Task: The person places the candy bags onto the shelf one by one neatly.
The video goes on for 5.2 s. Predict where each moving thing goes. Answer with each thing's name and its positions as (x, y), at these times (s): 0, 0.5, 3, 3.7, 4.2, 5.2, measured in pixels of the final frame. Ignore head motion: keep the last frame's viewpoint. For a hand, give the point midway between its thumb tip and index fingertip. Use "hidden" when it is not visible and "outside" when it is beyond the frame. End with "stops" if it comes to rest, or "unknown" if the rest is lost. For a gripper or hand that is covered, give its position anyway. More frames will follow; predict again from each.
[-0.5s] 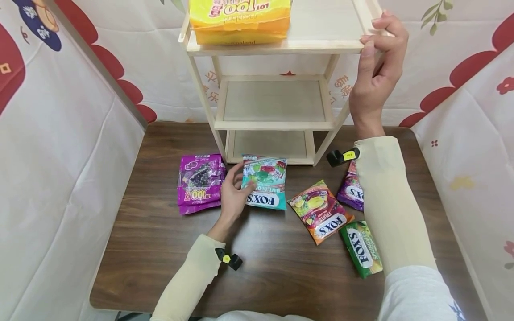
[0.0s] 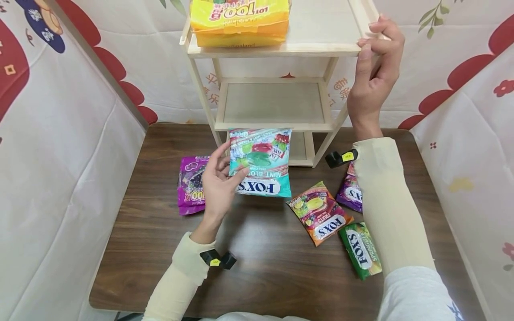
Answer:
teal Fox's mint candy bag: (260, 162) (259, 115) hidden (328, 8) (330, 9) (330, 14)
left hand: (247, 155) (232, 113) unknown
right hand: (371, 47) (372, 49) (388, 38) stops

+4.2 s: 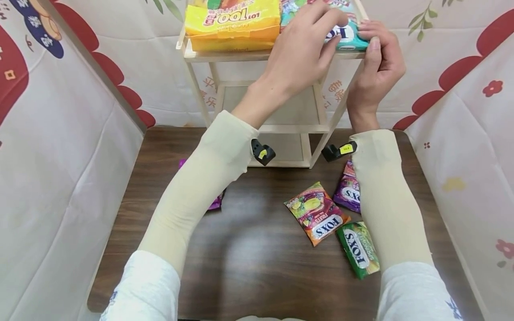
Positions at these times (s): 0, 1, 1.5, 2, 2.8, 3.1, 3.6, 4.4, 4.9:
purple Lot 100 candy bag: (204, 189) (204, 189) (203, 185) (203, 185) (212, 198) (214, 199) (220, 200) (267, 203) (265, 203)
left hand: (351, 27) (242, 153) (218, 172) (221, 174) (227, 189) (216, 190) (224, 190) (272, 192) (254, 190)

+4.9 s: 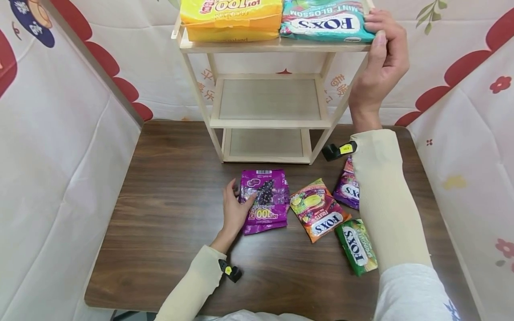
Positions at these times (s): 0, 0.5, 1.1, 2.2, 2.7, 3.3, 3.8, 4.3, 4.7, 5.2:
purple Lot 100 candy bag: (264, 201) (266, 200) (268, 197) (269, 194) (264, 179) (257, 163) (252, 143) (252, 117) (253, 103) (253, 91)
left hand: (253, 187) (260, 188) (263, 189) (262, 182) (254, 168) (244, 150) (240, 130) (240, 104) (239, 90) (244, 75)

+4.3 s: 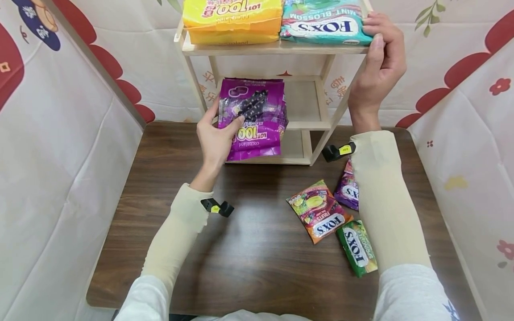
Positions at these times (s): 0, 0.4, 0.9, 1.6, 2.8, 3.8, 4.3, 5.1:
purple Lot 100 candy bag: (252, 118) (253, 104) (253, 92) (254, 87) (251, 93) stops
left hand: (241, 106) (240, 92) (245, 77) (247, 69) (238, 81) (279, 87) (278, 88) (294, 102)

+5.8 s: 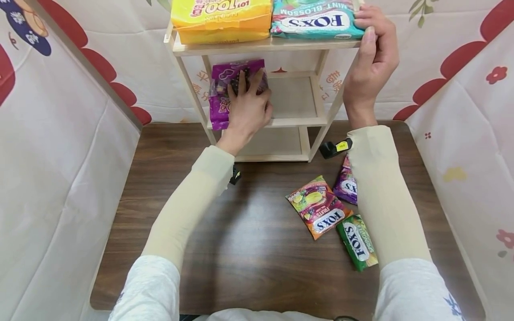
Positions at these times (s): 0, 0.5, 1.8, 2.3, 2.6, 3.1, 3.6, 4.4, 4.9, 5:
left hand: (277, 96) (282, 97) (318, 185) (277, 160) (232, 123) (197, 34) (209, 36) (216, 32) stops
right hand: (370, 28) (370, 28) (372, 30) (369, 31) (369, 30) (370, 30) (370, 28) (372, 28) (376, 93) (363, 122)

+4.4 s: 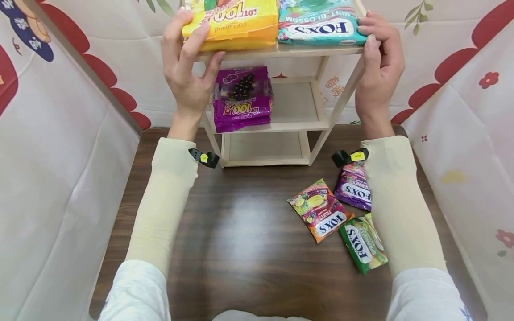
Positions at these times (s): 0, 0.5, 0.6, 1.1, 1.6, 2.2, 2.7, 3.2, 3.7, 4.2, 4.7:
orange-red Fox's fruits candy bag: (320, 210) (320, 210) (320, 210) (320, 210) (316, 209) (295, 205) (281, 199) (278, 200) (274, 200) (270, 199) (267, 200)
right hand: (375, 35) (380, 97) (367, 125) (332, 195) (317, 207) (291, 199) (278, 191) (302, 189) (297, 191) (290, 195) (289, 192)

